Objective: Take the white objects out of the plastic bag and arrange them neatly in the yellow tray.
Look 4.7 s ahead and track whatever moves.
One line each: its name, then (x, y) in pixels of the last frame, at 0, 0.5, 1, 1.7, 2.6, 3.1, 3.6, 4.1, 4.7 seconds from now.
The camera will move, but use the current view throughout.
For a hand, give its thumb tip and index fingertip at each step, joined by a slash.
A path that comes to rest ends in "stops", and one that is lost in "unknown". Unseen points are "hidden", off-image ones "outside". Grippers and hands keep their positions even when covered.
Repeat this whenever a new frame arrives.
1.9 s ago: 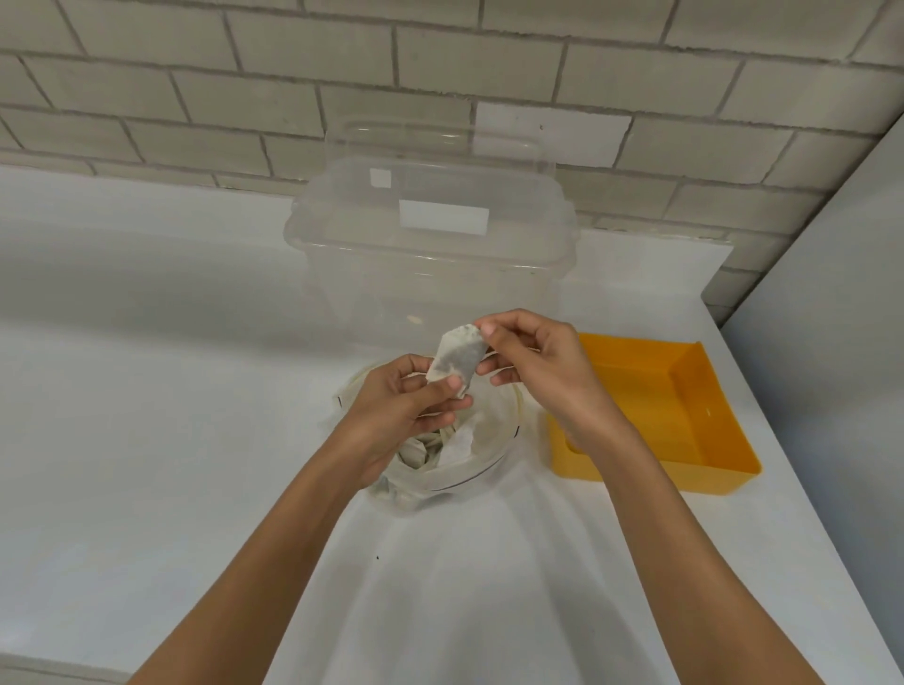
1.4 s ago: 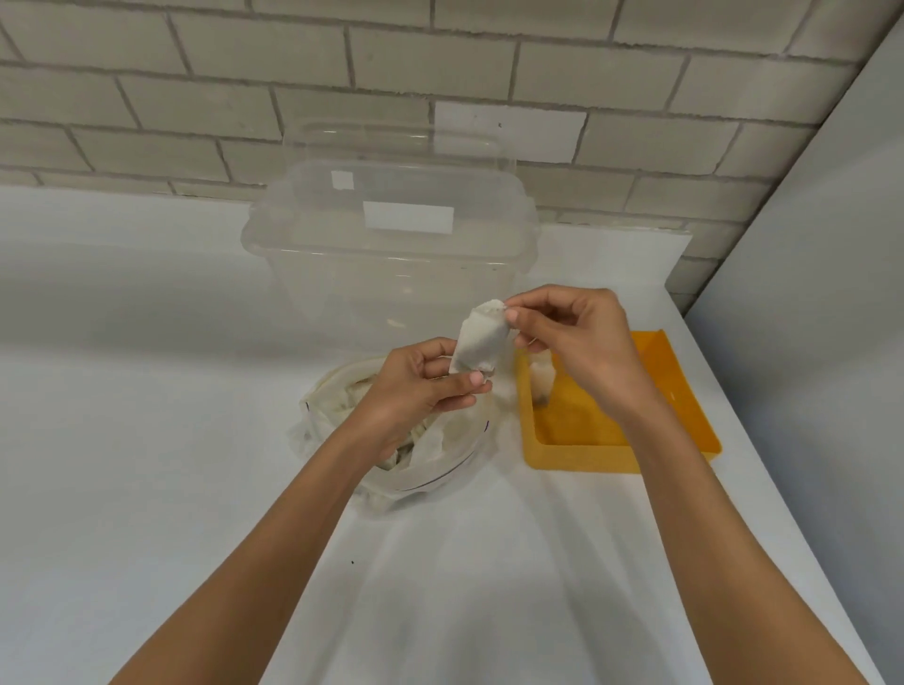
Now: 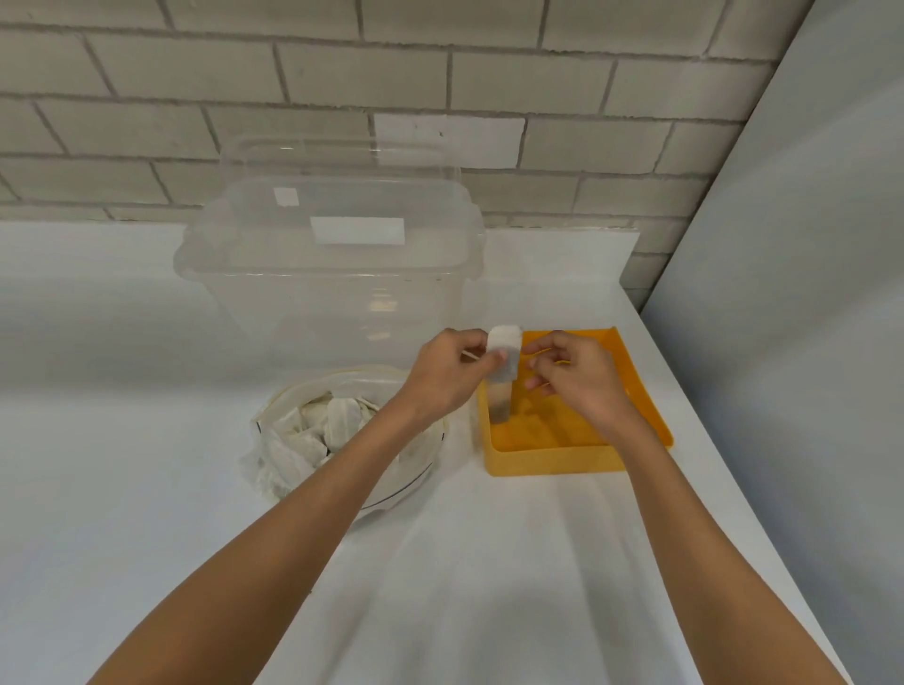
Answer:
small white sachet: (503, 352) (517, 395) (504, 404) (501, 398) (487, 401) (487, 401) (487, 401) (487, 401) hidden
small white sachet: hidden hidden hidden hidden hidden (399, 402) (405, 383) (507, 370) (501, 404)
small white sachet: hidden hidden hidden hidden hidden (369, 384) (359, 373) (405, 373) (433, 378)
small white sachet: hidden hidden hidden hidden hidden (386, 372) (374, 367) (418, 368) (450, 373)
left hand: (501, 350)/(496, 367) (519, 379)/(513, 388) (497, 399)/(479, 355) (492, 366)/(481, 338) (370, 416)/(359, 424) (354, 356)/(353, 356) (371, 386)/(371, 369) (414, 385)/(415, 374) (445, 389)/(440, 374)
right hand: (537, 359)/(524, 352) (547, 377)/(536, 371) (511, 405)/(514, 405) (522, 370)/(524, 360) (407, 407)/(381, 396) (384, 387)/(372, 371) (401, 361)/(393, 369) (521, 361)/(515, 354) (519, 398)/(522, 387)

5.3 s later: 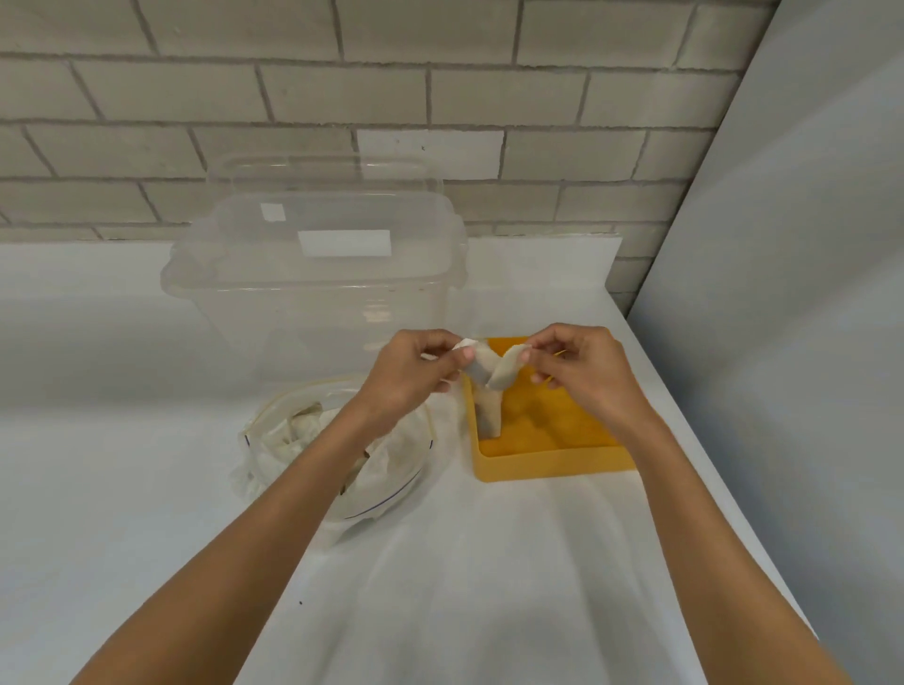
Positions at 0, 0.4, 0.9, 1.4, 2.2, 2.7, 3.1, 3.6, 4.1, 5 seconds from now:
small white sachet: (479, 362) (521, 384) (494, 423) (490, 423) hidden hidden hidden hidden hidden hidden
small white sachet: (507, 367) (556, 375) (552, 384) (526, 410) (489, 430) stops
small white sachet: hidden hidden hidden hidden hidden hidden hidden (314, 434) (320, 433) (376, 405)
left hand: (473, 348)/(475, 353) (521, 377)/(519, 369) (500, 389)/(500, 394) (488, 381)/(486, 382) (444, 373)/(450, 367) (308, 405)/(326, 400) (298, 456)/(323, 450) (297, 412)/(294, 409) (298, 367)/(302, 363) (322, 361)/(324, 362)
right hand: (523, 351)/(522, 349) (570, 357)/(566, 358) (568, 369)/(565, 368) (541, 398)/(540, 401) (495, 412)/(496, 404) (387, 390)/(378, 386) (353, 450)/(343, 457) (327, 415)/(326, 411) (325, 411)/(318, 394) (388, 388)/(375, 380)

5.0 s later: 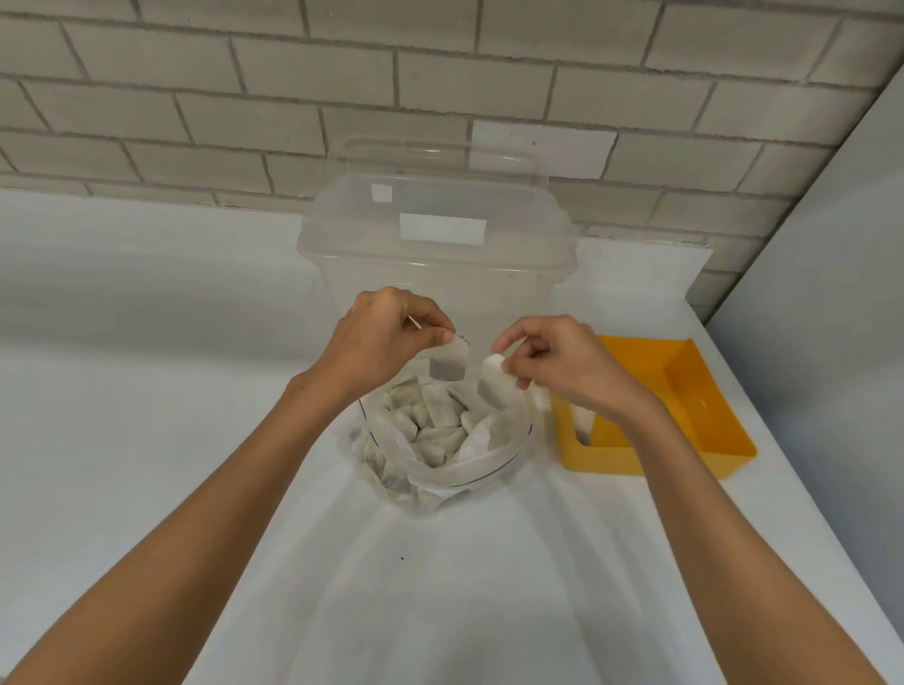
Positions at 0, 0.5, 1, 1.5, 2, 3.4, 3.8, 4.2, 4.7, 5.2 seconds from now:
small white sachet: (449, 359) (574, 352) (587, 357) (570, 362) (588, 384) (587, 418) (592, 424) stops
small white sachet: (496, 381) (650, 363) (625, 409) (592, 427) (584, 429) hidden hidden hidden hidden hidden
left hand: (454, 333)/(457, 334) (577, 327)/(583, 327) (588, 332)/(593, 332) (572, 337)/(577, 337) (595, 362)/(596, 360) (572, 396)/(581, 370) (579, 413)/(580, 389) (535, 374)/(529, 363) (418, 402)/(432, 402) (419, 354)/(429, 371)
right hand: (508, 366)/(497, 357) (661, 341)/(642, 334) (625, 388)/(625, 387) (598, 409)/(587, 413) (592, 403)/(589, 400) (630, 394)/(618, 392) (618, 386)/(608, 385) (556, 367)/(537, 362) (444, 428)/(436, 427) (461, 355)/(464, 352)

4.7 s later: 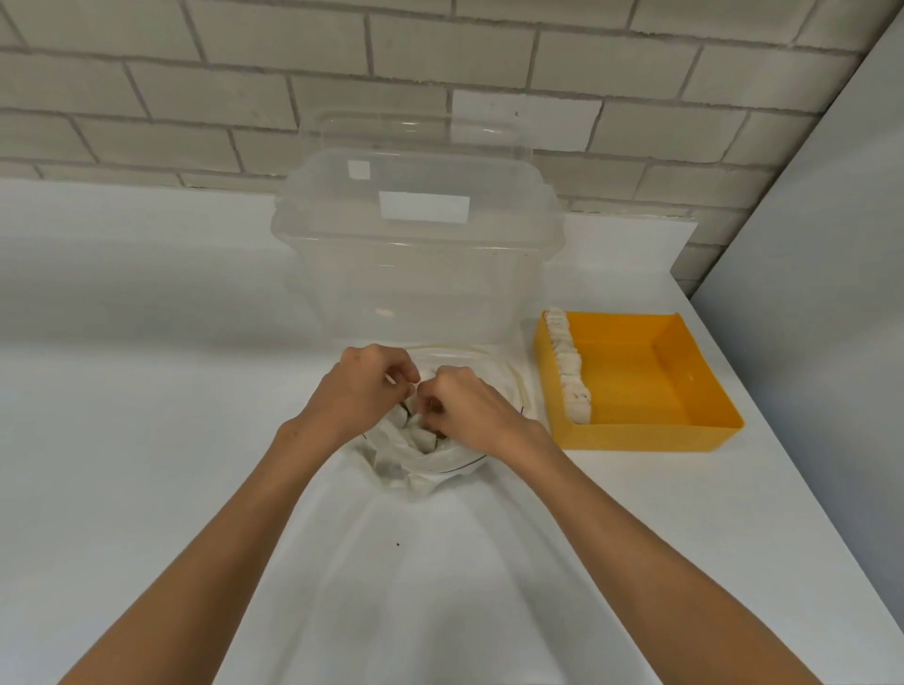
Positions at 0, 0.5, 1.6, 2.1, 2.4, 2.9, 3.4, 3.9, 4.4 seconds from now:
small white sachet: hidden (435, 338) (398, 343) (393, 336) (443, 323) (542, 336) (582, 370) (612, 358) (580, 407)
small white sachet: hidden hidden (426, 390) (426, 379) (490, 341) (605, 388) (583, 407) (583, 406) hidden
left hand: (404, 387)/(419, 388) (403, 338)/(414, 356) (406, 325)/(407, 322) (401, 319)/(402, 314) (446, 304)/(449, 300) (546, 317)/(550, 316) (581, 354)/(582, 351) (616, 338)/(617, 338) (587, 340)/(590, 343)
right hand: (431, 413)/(423, 412) (447, 338)/(449, 335) (446, 362)/(431, 362) (440, 353)/(430, 349) (497, 322)/(493, 317) (615, 368)/(606, 367) (596, 398)/(582, 392) (622, 369)/(611, 365) (587, 423)/(588, 418)

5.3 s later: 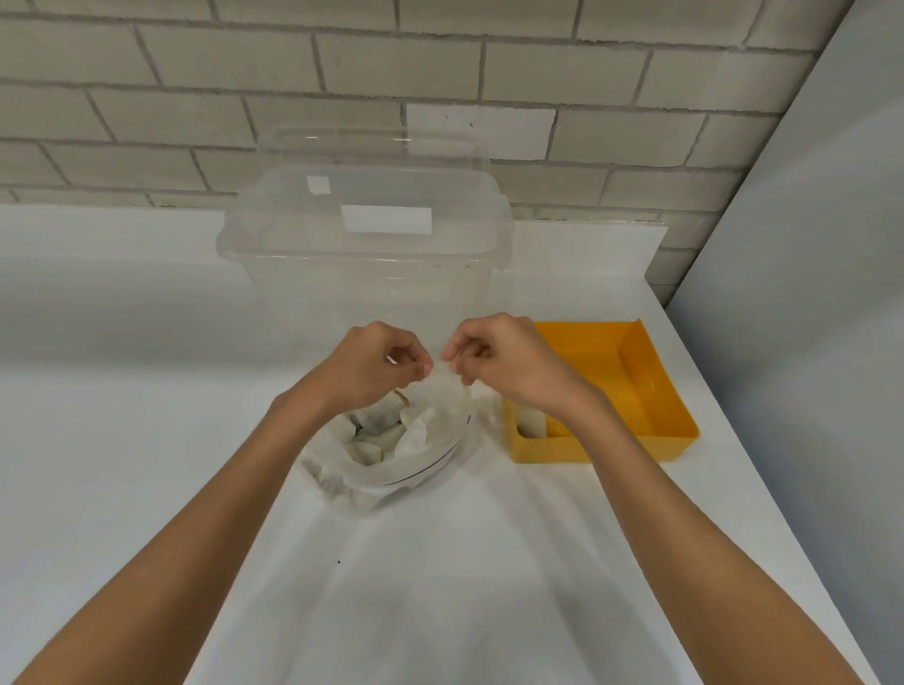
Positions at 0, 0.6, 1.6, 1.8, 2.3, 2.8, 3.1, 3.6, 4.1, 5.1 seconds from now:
small white sachet: hidden (384, 401) (410, 338) (419, 336) (535, 307) (540, 338) (538, 339) (538, 339) (549, 336) hidden
small white sachet: hidden (381, 405) (407, 345) (416, 343) (473, 320) (469, 332) (475, 337) (504, 339) (526, 331) (539, 343)
left hand: (423, 366)/(432, 370) (378, 409)/(368, 396) (388, 334)/(409, 338) (420, 347)/(420, 332) (465, 317)/(473, 318) (461, 328)/(470, 330) (468, 332)/(476, 335) (499, 334)/(506, 335) (521, 334)/(524, 331) (519, 346)/(525, 330)
right hand: (468, 362)/(448, 364) (408, 391)/(386, 377) (410, 341)/(412, 328) (429, 317)/(430, 315) (553, 286)/(542, 285) (553, 325)/(541, 327) (561, 321)/(553, 319) (549, 319)/(545, 320) (545, 285)/(544, 297) (551, 332)/(555, 329)

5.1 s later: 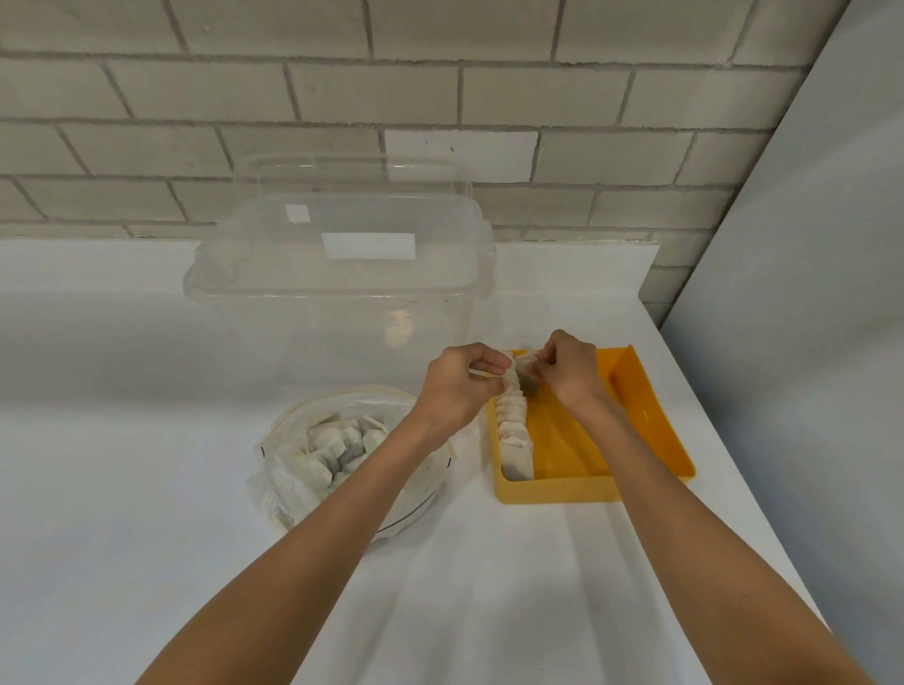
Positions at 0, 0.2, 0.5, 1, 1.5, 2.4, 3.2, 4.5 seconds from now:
small white sachet: hidden hidden hidden hidden hidden (358, 394) (392, 385) (467, 367)
small white sachet: hidden hidden hidden hidden hidden (388, 425) (429, 375) (530, 376)
left hand: (504, 382)/(510, 364) (505, 374)/(510, 357) (460, 378)/(468, 361) (319, 441)/(344, 433) (314, 451)/(334, 424) (338, 378)/(342, 370) (387, 360)/(388, 350) (466, 348)/(474, 343)
right hand: (541, 362)/(544, 358) (548, 359)/(552, 356) (499, 347)/(497, 345) (376, 434)/(360, 433) (341, 444)/(342, 448) (394, 426)/(399, 416) (438, 392)/(439, 375) (540, 375)/(544, 369)

